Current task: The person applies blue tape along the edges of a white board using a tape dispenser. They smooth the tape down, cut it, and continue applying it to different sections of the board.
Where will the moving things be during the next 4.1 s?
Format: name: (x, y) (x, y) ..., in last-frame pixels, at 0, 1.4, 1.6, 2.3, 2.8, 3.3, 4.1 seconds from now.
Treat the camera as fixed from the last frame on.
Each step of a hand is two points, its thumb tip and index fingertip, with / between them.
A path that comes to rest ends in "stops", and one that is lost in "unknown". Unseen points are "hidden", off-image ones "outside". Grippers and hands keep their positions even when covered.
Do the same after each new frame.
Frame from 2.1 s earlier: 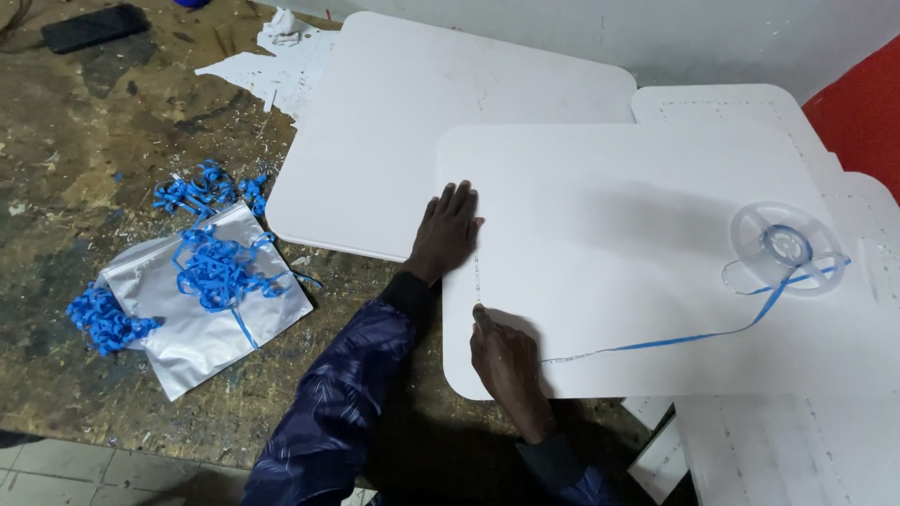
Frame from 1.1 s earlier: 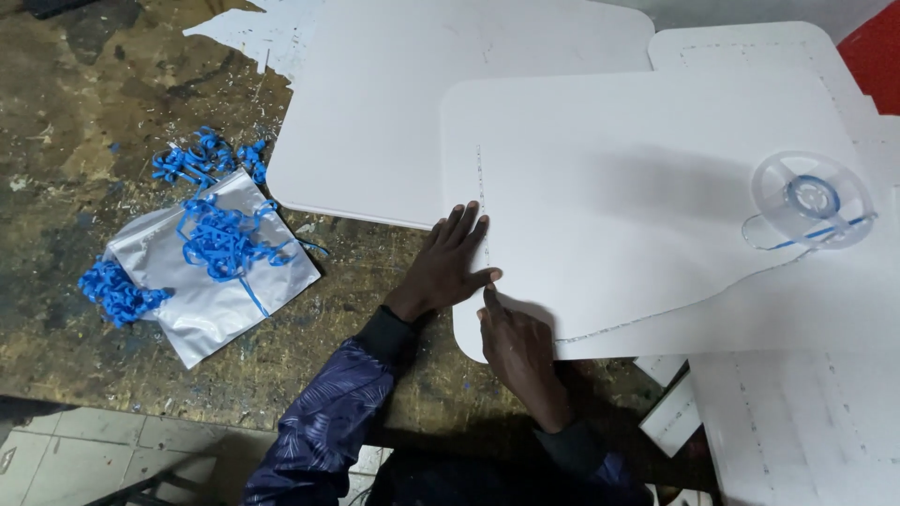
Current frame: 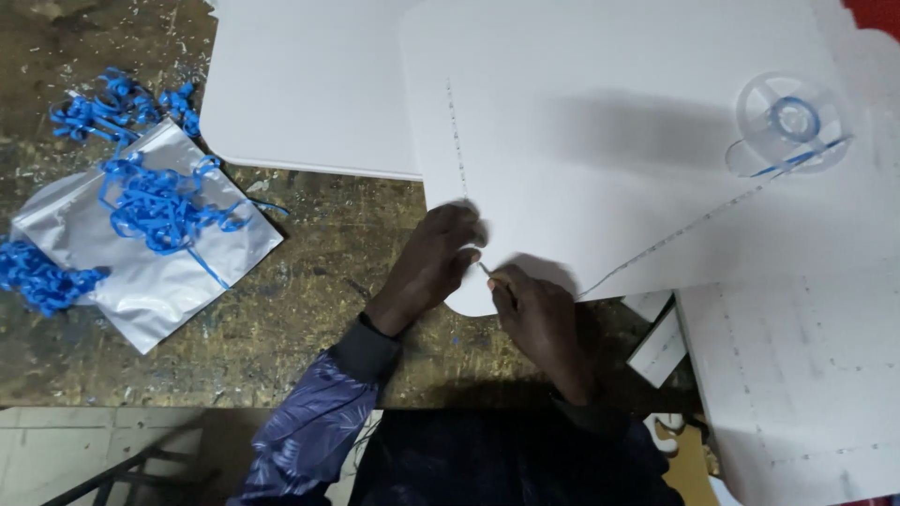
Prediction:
thin LED tape strip: (485, 270) (529, 264) (492, 267) (482, 268) (488, 265) (482, 270) (482, 276)
curled blue tape backing: hidden (688, 241) (577, 227) stops
left hand: (488, 253)/(491, 244) (480, 271)/(482, 273) (481, 270)/(485, 269) (469, 269)/(487, 246) (480, 274)/(494, 251) (476, 256)/(480, 250) (481, 260)/(475, 245)
right hand: (490, 292)/(486, 279) (603, 253)/(594, 230) (499, 277)/(503, 272) (489, 268)/(491, 267) (490, 264)/(492, 259) (487, 273)/(489, 274) (487, 295)/(480, 290)

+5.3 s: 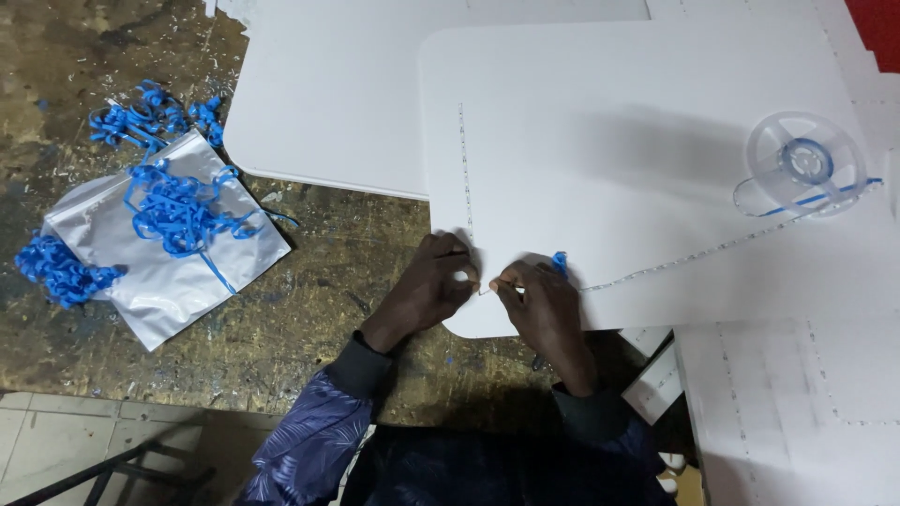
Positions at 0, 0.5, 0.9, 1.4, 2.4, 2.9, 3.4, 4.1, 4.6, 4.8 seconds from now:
right hand: (496, 288)/(499, 288) (492, 284)/(500, 285) (510, 285)/(511, 281) (521, 294)/(520, 292) (513, 294)/(521, 291) (511, 296)/(519, 292) (507, 301)/(520, 296) (489, 298)/(505, 296) (489, 297)/(498, 290) (490, 292)/(499, 285)

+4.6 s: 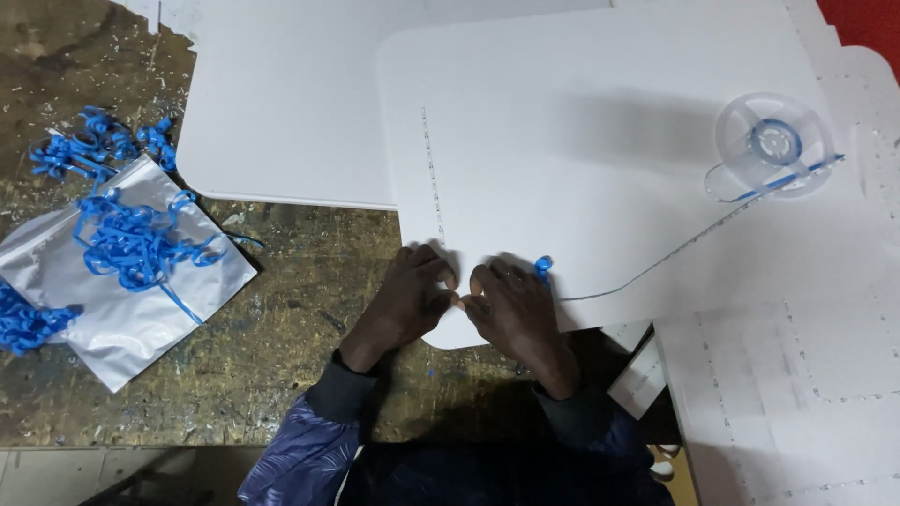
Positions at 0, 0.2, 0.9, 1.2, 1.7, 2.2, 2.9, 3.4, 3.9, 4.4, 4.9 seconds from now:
white rounded board: (607, 169) (607, 169) (607, 169) (607, 169) (607, 169) (607, 169) (520, 132) stops
thin LED tape strip: (460, 299) (466, 297) (492, 294) (494, 295) (493, 298) (519, 289) (468, 238) (450, 234) (440, 228) (451, 232) (452, 231)
curled blue tape backing: (541, 267) (541, 267) (541, 267) (541, 267) (541, 267) (541, 267) (569, 252) (617, 239) stops
left hand: (454, 301)/(453, 291) (462, 305)/(455, 292) (458, 305)/(456, 291) (461, 305)/(457, 290) (459, 304)/(456, 290) (515, 363)/(517, 290) (358, 275)/(361, 223) (405, 276)/(377, 222) (408, 271)/(387, 220) (411, 266)/(391, 220) (414, 266)/(392, 224)
right hand: (467, 302)/(476, 295) (467, 298)/(476, 290) (521, 292)/(519, 286) (521, 292)/(522, 288) (520, 297)/(520, 293) (522, 297)/(523, 292) (582, 253)/(590, 251) (513, 236)/(516, 217) (488, 233)/(488, 232) (507, 238)/(505, 233) (509, 238)/(504, 235)

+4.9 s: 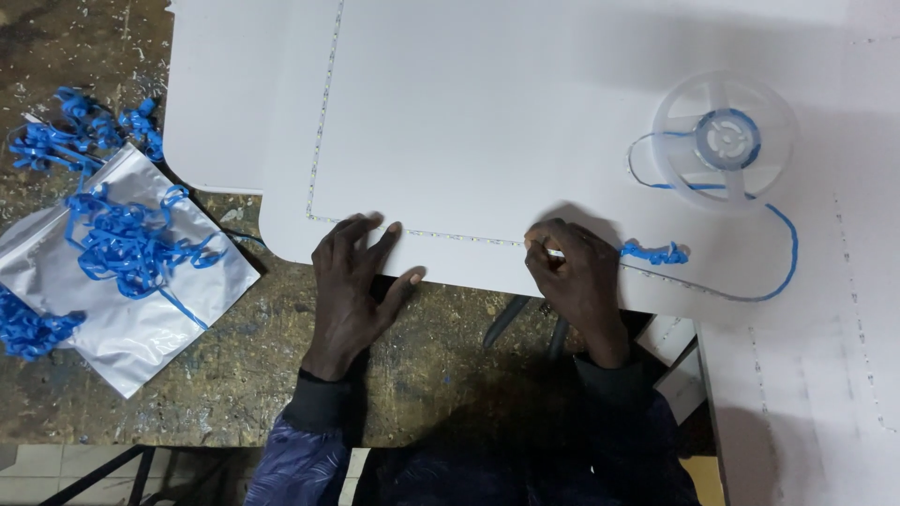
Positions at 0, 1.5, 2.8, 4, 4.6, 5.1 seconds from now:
white rounded board: (551, 119) (551, 119) (551, 119) (551, 119) (535, 107) (462, 71)
thin LED tape strip: (468, 238) (480, 240) (503, 243) (519, 243) (581, 248) (478, 224)
curled blue tape backing: (655, 253) (655, 253) (655, 253) (655, 253) (745, 302) (702, 253)
left hand: (425, 277)/(400, 230) (462, 287)/(433, 230) (504, 300)/(486, 239) (551, 311)/(526, 252) (496, 287)/(504, 234) (414, 255)/(391, 190)
right hand: (534, 245)/(528, 242) (536, 249)/(530, 246) (537, 250)/(530, 250) (531, 245)/(525, 241) (765, 270)/(765, 269) (853, 272)/(872, 265)

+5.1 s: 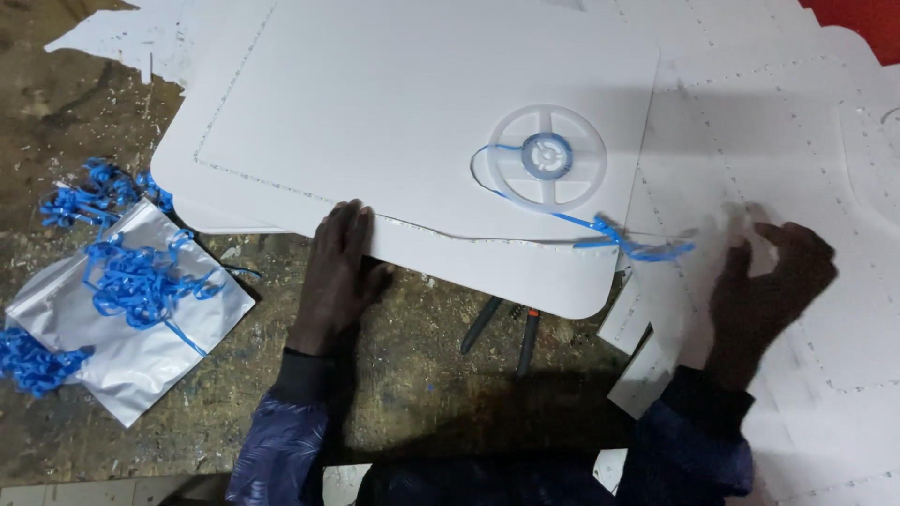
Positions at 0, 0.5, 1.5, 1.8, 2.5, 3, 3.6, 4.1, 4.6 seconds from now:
thin LED tape strip: (443, 233) (410, 224) (445, 214) (449, 217) (514, 247) (536, 256) (555, 268) (577, 276) (570, 310)
curled blue tape backing: (640, 245) (604, 240) (604, 240) (604, 240) (604, 240) (604, 240) hidden hidden (626, 261)
left hand: (391, 265)/(367, 210) (393, 261)/(371, 209) (389, 262)/(373, 208) (391, 263)/(383, 208) (503, 295)/(503, 250) (519, 305)/(524, 260) (534, 309)/(538, 259) (489, 289)/(488, 296) (508, 249)/(479, 219)
right hand: (743, 233)/(760, 228) (468, 247)/(473, 248) (525, 262)/(539, 272) (525, 259)/(542, 275) (525, 260)/(542, 272) (523, 261)/(537, 268) (552, 263)/(571, 278) (573, 276)/(586, 252) (620, 247)/(633, 219)

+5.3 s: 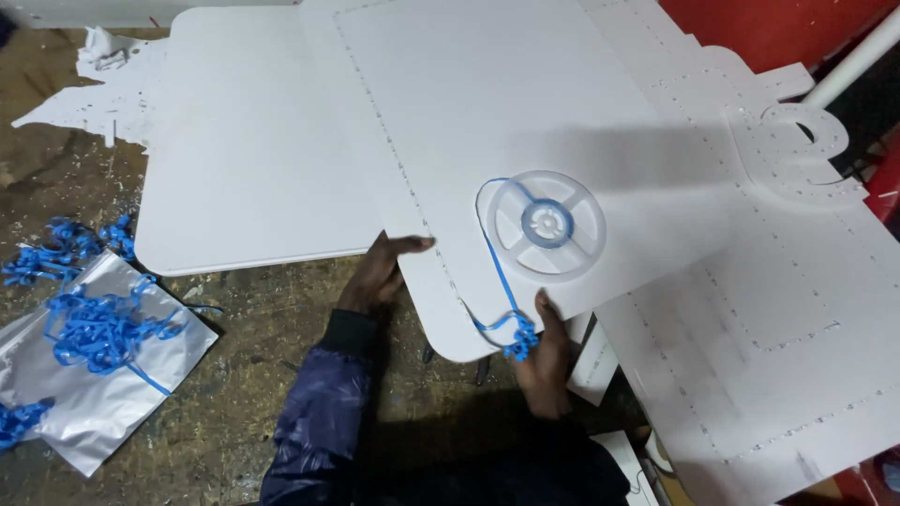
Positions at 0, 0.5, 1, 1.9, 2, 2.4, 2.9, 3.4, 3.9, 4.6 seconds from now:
white rounded board: (513, 134) (489, 120) (478, 131) (468, 130) stops
clear plastic reel: (546, 225) (546, 225) (546, 225) (546, 225) (546, 225) (492, 190) stops
thin LED tape strip: (453, 284) (453, 284) (362, 296) (348, 274) (349, 280) (361, 274) (366, 251) (357, 241) stops
curled blue tape backing: (522, 337) (522, 337) (417, 310) (505, 254) (504, 254) (511, 208) stops
left hand: (435, 240)/(437, 232) (375, 255)/(371, 248) (371, 281)/(341, 250) (395, 274)/(396, 271) (399, 275)/(398, 272) (397, 278)/(392, 273) (405, 278)/(400, 269) (399, 282)/(399, 278) stops
right hand: (543, 281)/(535, 281) (448, 290)/(432, 299) (425, 319)/(422, 309) (407, 300)/(399, 285) (410, 295)/(407, 296) (541, 227)/(546, 206) (417, 297)/(422, 298) (421, 286)/(415, 282) (422, 290)/(423, 287) (425, 278)/(431, 281)

